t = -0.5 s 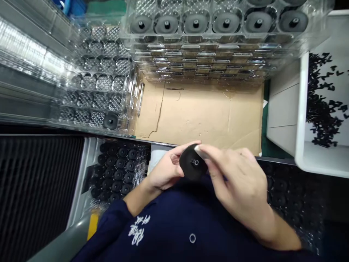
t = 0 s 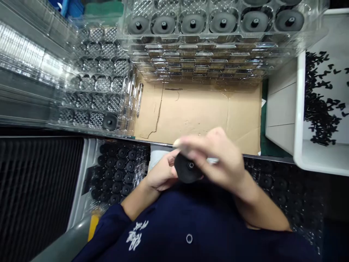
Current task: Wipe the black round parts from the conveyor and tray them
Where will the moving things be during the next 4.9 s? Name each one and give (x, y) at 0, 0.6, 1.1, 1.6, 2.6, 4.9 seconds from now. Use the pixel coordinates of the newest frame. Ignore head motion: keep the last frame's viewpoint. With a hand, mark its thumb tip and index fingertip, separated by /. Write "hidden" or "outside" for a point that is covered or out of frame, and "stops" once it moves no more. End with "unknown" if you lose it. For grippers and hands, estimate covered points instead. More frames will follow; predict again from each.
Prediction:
black round plastic part: (189, 166) (189, 158) (191, 159) (183, 152) (178, 153) (178, 164)
cream wedge sponge: (182, 146) (202, 138) (222, 136) (192, 143) (169, 138) (163, 147)
left hand: (191, 172)/(195, 149) (184, 168)/(190, 139) (182, 167)/(196, 143) (176, 161)/(181, 134) (178, 165)/(176, 134) (178, 163)/(188, 148)
right hand: (195, 150)/(183, 141) (202, 141)/(201, 134) (216, 142)/(209, 127) (201, 148)/(187, 143) (190, 142)/(176, 132) (185, 149)/(171, 140)

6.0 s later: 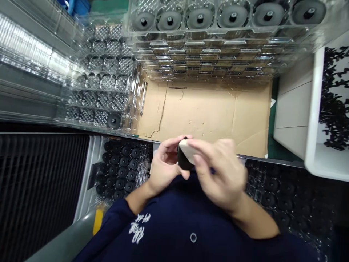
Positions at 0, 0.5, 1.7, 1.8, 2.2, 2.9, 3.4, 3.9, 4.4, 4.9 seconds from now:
black round plastic part: (185, 155) (180, 152) (186, 150) (184, 155) (181, 147) (184, 150) (189, 159) (187, 162) (184, 166) (186, 166)
cream wedge sponge: (189, 151) (206, 153) (224, 151) (188, 151) (183, 151) (172, 156) (201, 157) (170, 151) (207, 144) (204, 146)
left hand: (189, 169)/(174, 136) (181, 172)/(175, 133) (191, 172)/(181, 135) (191, 169)/(178, 136) (188, 166)/(175, 132) (187, 164)/(184, 139) (185, 169)/(188, 143) unknown
right hand: (201, 154)/(191, 143) (207, 149)/(201, 145) (212, 152)/(207, 137) (203, 153)/(194, 139) (194, 156)/(182, 147) (187, 163)/(176, 153) (199, 164)/(189, 156) (186, 155)/(174, 150) (206, 141)/(202, 138) (203, 145)/(198, 141)

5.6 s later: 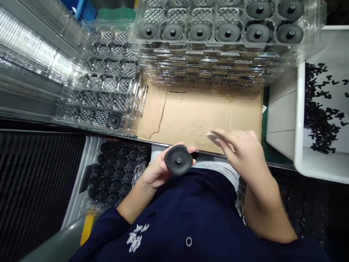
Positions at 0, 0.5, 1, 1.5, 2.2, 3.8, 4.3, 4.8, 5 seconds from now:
black round plastic part: (178, 160) (176, 174) (179, 190) (176, 171) (183, 146) (178, 156) (183, 175) (187, 163) (191, 160)
cream wedge sponge: (214, 138) (192, 180) (221, 189) (151, 222) (216, 144) (186, 165) (170, 159) (211, 133) (211, 133)
left hand: (174, 163)/(184, 144) (171, 180)/(182, 154) (175, 210)/(180, 164) (181, 183)/(179, 158) (190, 163)/(178, 133) (174, 171)/(181, 139) (182, 162)/(193, 169) (172, 150)/(202, 154) (175, 144)/(204, 151)
right hand: (214, 142)/(207, 135) (195, 177)/(188, 170) (220, 183)/(213, 168) (175, 198)/(161, 190) (215, 144)/(210, 135) (193, 166)/(182, 160) (185, 163)/(172, 158) (212, 137)/(210, 128) (212, 145)/(205, 138)

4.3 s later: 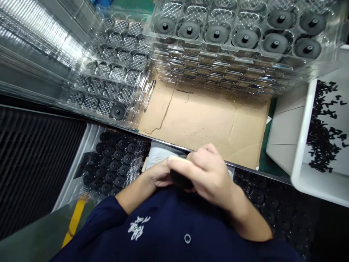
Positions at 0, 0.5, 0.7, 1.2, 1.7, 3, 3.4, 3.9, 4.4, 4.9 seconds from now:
black round plastic part: (182, 175) (187, 165) (191, 163) (198, 158) (197, 174) (200, 159) (200, 161) stops
cream wedge sponge: (173, 159) (213, 138) stops
left hand: (182, 163)/(192, 171) (174, 150)/(203, 157) (178, 145)/(206, 155) (200, 175)/(199, 137) (201, 188)/(198, 135) (190, 148)/(193, 164) (189, 151)/(189, 168) (190, 152)/(191, 170) (192, 155)/(194, 172) (191, 155)/(192, 171)
right hand: (186, 165)/(173, 158) (213, 141)/(213, 133) (212, 150)/(206, 141) (211, 155)/(207, 148) (205, 175)/(200, 163) (214, 159)/(205, 173) (215, 161)/(204, 175) (215, 159)/(206, 174) stops

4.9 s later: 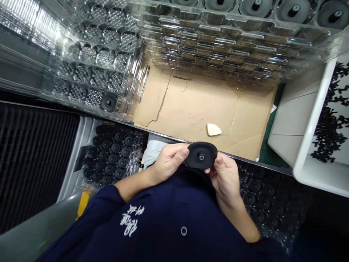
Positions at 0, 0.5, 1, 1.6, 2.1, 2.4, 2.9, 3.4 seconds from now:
black round plastic part: (201, 156) (202, 146) (87, 96) stops
left hand: (188, 149)/(189, 165) (189, 141)/(194, 145) (72, 96)/(79, 96) (86, 108)/(91, 101) (100, 115)/(110, 101) (99, 119)/(103, 98) (103, 121)/(106, 98) (113, 121)/(124, 109)
right hand: (216, 155)/(206, 169) (213, 150)/(203, 159) (199, 134)/(196, 133) stops

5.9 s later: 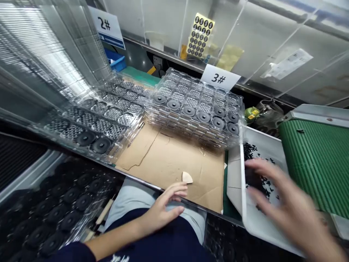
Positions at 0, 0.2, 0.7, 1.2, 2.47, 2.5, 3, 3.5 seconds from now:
cream wedge sponge: (187, 178) (187, 178) (187, 178) (182, 177) (169, 183) (164, 186) (173, 189) (159, 186)
black round plastic part: hidden (182, 196) (157, 189) (155, 184) (168, 199) (171, 193) (166, 207) (163, 205)
left hand: (182, 209)/(186, 191) (182, 217)/(183, 187) (158, 202)/(159, 177) (146, 189)/(156, 172) (168, 202)/(175, 184) (168, 203)/(174, 184) (169, 218)/(173, 201) (168, 207)/(173, 193)
right hand: (230, 195)/(229, 171) (180, 202)/(183, 181) (158, 194)/(166, 175) (180, 180)/(182, 174) (172, 200)/(169, 190) (171, 203)/(168, 192) (173, 194)/(164, 187) (171, 190)/(165, 180)

